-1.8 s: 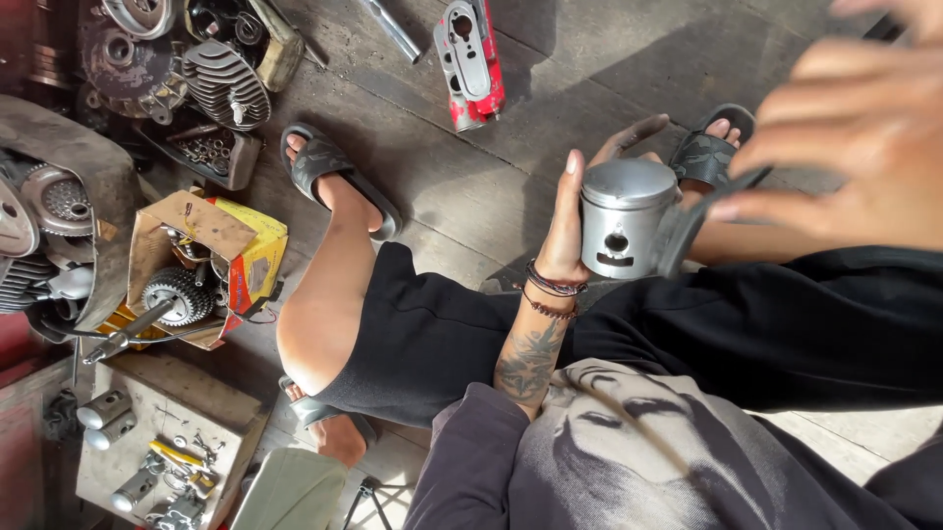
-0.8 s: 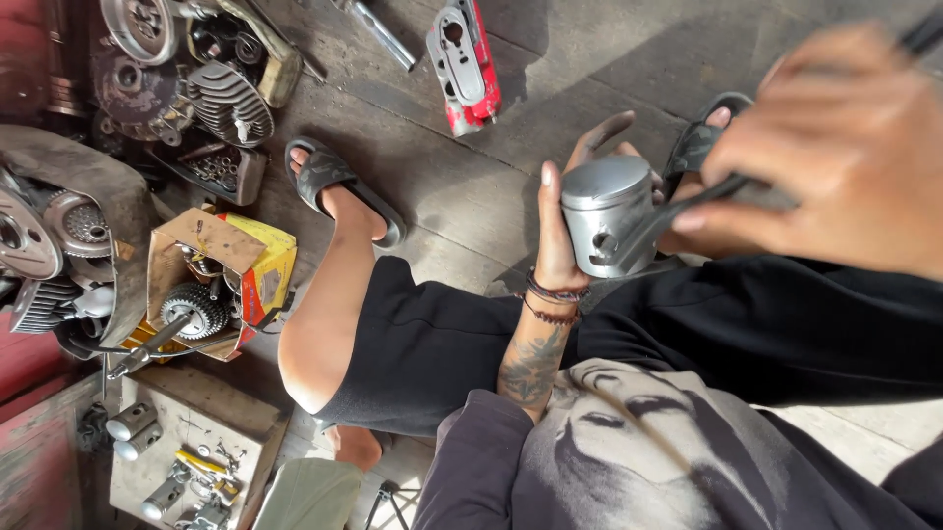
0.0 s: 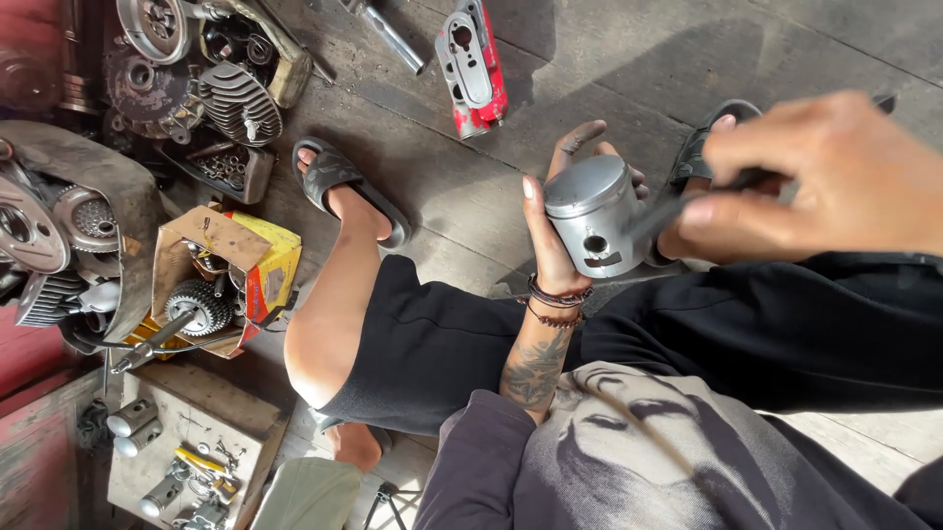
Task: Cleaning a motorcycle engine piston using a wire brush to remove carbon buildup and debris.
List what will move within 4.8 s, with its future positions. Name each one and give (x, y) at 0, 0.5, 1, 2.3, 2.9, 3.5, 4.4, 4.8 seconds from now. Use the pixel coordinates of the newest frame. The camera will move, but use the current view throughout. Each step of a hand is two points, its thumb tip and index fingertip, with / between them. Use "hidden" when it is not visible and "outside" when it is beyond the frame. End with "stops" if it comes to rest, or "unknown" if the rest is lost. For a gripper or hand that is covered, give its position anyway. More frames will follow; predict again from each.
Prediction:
silver engine piston: (595, 216) (603, 217) (603, 219) (608, 214) (624, 207) (614, 226) (617, 223) (631, 209)
black-handled wire brush: (748, 180) (751, 199) (750, 200) (754, 200) (788, 186) (780, 214) (791, 225) (807, 238)
left hand: (524, 176)/(602, 127) (538, 176)/(608, 129) (539, 171)/(612, 132) (542, 170)/(608, 130) (590, 197)/(592, 113) (567, 206)/(600, 113) (558, 198)/(616, 104) (579, 174)/(628, 91)
right hand: (705, 218)/(742, 198) (704, 227)/(714, 219) (697, 220)/(727, 215) (698, 228)/(725, 212) (724, 200)/(763, 200) (715, 215)/(778, 215) (740, 219)/(798, 223) (755, 228)/(797, 223)

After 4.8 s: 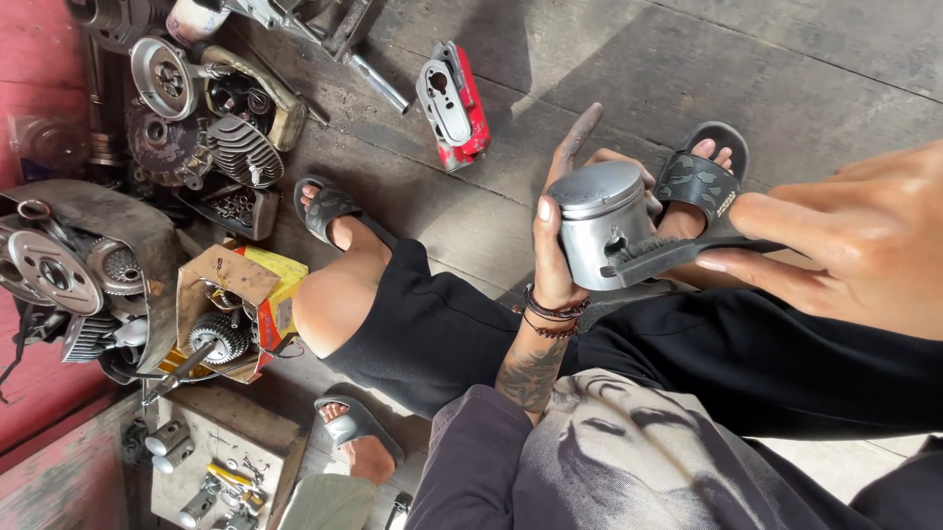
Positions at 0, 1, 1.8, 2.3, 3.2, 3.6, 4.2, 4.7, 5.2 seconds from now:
silver engine piston: (603, 224) (579, 230) (576, 236) (586, 236) (581, 235) (576, 219) stops
black-handled wire brush: (774, 244) (758, 250) (769, 221) (757, 239) (746, 218) (736, 177) (714, 200) (708, 211) (711, 217)
left hand: (546, 195)/(595, 111) (509, 199)/(571, 121) (507, 209)/(570, 130) (518, 217)/(577, 128) (552, 243)/(577, 131) (522, 222)/(538, 126) (538, 264)/(531, 135) (498, 256)/(526, 141) (497, 242)/(523, 140)
right hand: (724, 237)/(763, 231) (724, 250)/(751, 244) (717, 236)/(752, 226) (707, 255)/(689, 230) (700, 242)/(729, 222) (699, 210)/(726, 181) (663, 227)/(694, 206) (650, 241)/(675, 228) (655, 255)/(669, 234)

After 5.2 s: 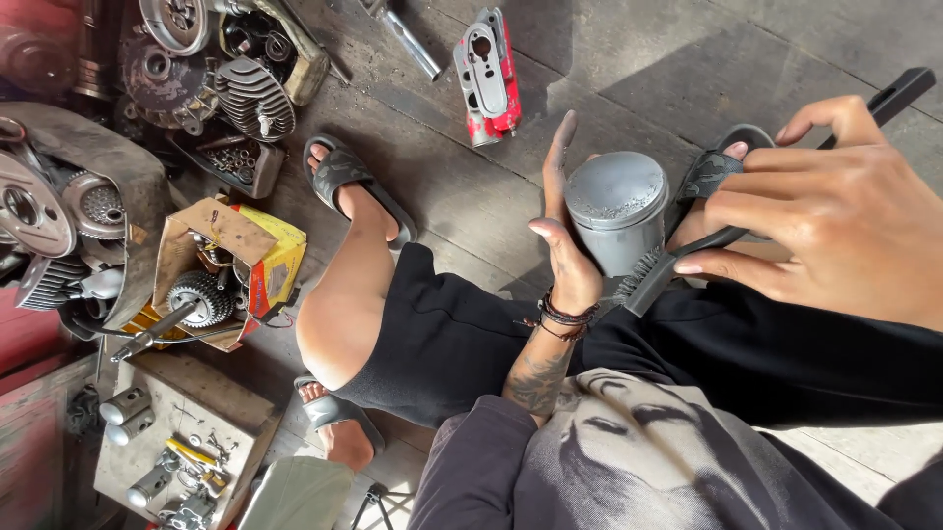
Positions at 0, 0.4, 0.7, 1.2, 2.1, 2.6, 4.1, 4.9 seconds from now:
silver engine piston: (619, 213) (627, 216) (626, 218) (614, 221) (629, 225) (630, 220) (581, 225) (568, 231)
black-handled wire brush: (754, 222) (765, 200) (774, 188) (758, 213) (757, 222) (754, 227) (747, 273) (758, 236)
left hand: (533, 227)/(564, 127) (540, 230)/(583, 129) (539, 224)/(596, 131) (523, 206)/(606, 124) (592, 210)/(624, 137) (600, 208)/(621, 140) (508, 240)/(567, 137) (492, 242)/(561, 145)
right hand: (692, 256)/(708, 236) (701, 239)/(732, 219) (711, 223)/(753, 200) (697, 240)/(730, 229) (716, 237)/(738, 213) (722, 234)/(740, 212) (680, 259)/(714, 253) (707, 224)/(721, 229)

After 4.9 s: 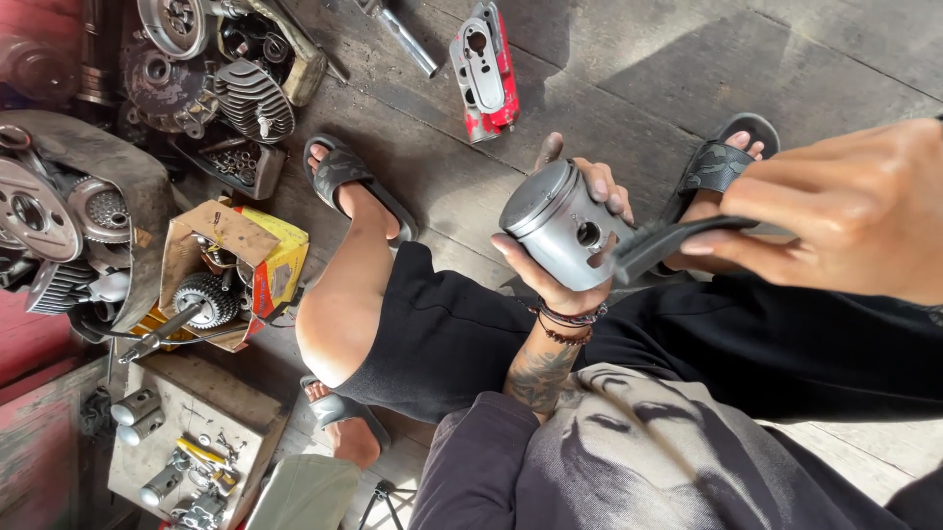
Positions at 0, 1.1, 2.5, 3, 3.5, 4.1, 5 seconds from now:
silver engine piston: (566, 224) (576, 223) (604, 214) (614, 216) (603, 221) (588, 218) (587, 218)
black-handled wire brush: (757, 225) (756, 224) (741, 224) (745, 215) (737, 211) (736, 213) (740, 203)
left hand: (490, 236)/(557, 138) (510, 242)/(575, 144) (535, 205)/(596, 100) (539, 187)/(626, 132) (523, 175)/(641, 121) (513, 194)/(649, 140) (529, 202)/(664, 127)
right hand: (706, 215)/(720, 219) (703, 216)/(728, 219) (751, 237)/(706, 226) (763, 225)/(714, 213) (755, 197)/(710, 194) (735, 230)/(700, 213) (745, 216)/(707, 204)

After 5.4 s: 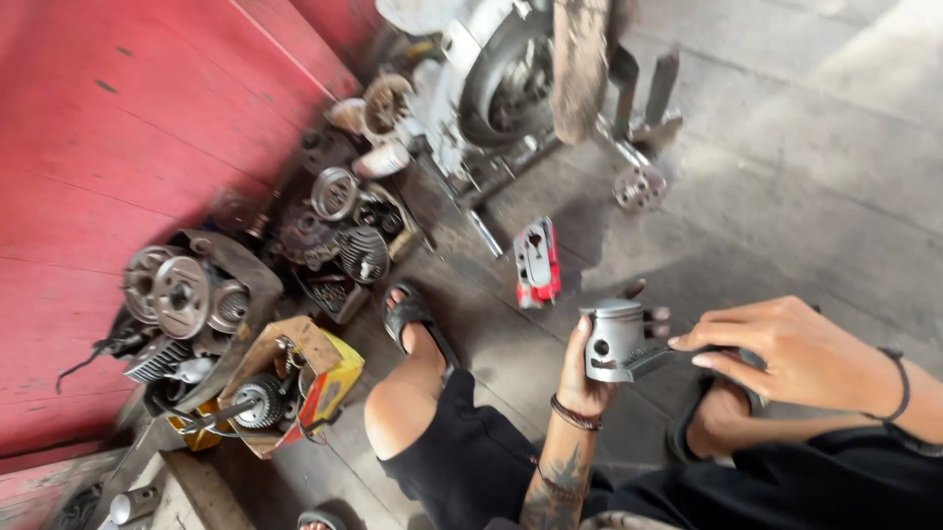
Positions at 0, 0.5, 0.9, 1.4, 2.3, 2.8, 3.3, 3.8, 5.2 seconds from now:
silver engine piston: (613, 340) (591, 322) (592, 313) (589, 317) (591, 318) (600, 310) (604, 313) stops
black-handled wire brush: (715, 347) (688, 325) (679, 286) (676, 290) (674, 299) (678, 336) (690, 316) (699, 302) (698, 343)
left hand: (588, 315)/(637, 284) (552, 299)/(583, 260) (559, 303)/(591, 273) (555, 307)/(580, 269) (552, 304)/(595, 268) (562, 294)/(592, 257) (566, 295)/(599, 261) (570, 298)/(600, 260) (561, 298)/(603, 261)
right hand: (711, 366)/(685, 351) (674, 345)/(652, 334) (664, 302)/(640, 288) (644, 305)/(636, 298) (655, 308)/(636, 295) (654, 348)/(647, 339) (667, 323)/(661, 318) (677, 308)/(666, 297) (680, 355)/(668, 346)

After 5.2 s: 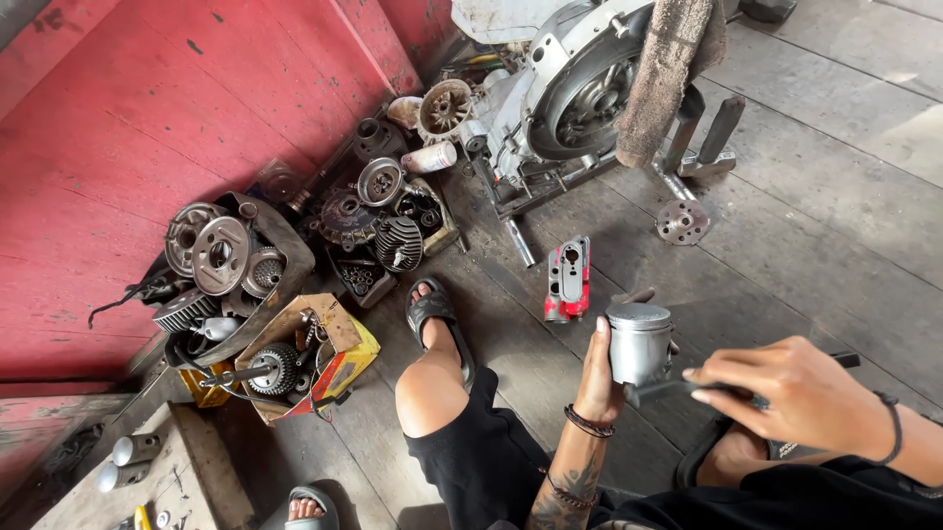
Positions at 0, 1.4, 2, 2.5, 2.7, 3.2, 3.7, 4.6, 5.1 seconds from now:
black-handled wire brush: (731, 387) (756, 347) (749, 369) (739, 377) (756, 346) (735, 388) (758, 361) (759, 356) (731, 379)
left hand: (602, 316)/(646, 291) (615, 323)/(653, 289) (629, 330)/(659, 291) (604, 317)/(648, 291) (601, 317)/(651, 291) (610, 324)/(652, 291) (616, 326)/(653, 291) (630, 334)/(652, 291) (601, 319)/(638, 287)
right hand: (709, 396)/(700, 384) (729, 360)/(718, 348) (717, 385)/(701, 371) (713, 391)/(704, 381) (736, 362)/(715, 339) (715, 403)/(697, 385) (725, 370)/(713, 356) (731, 367)/(715, 346) (704, 392)/(698, 384)

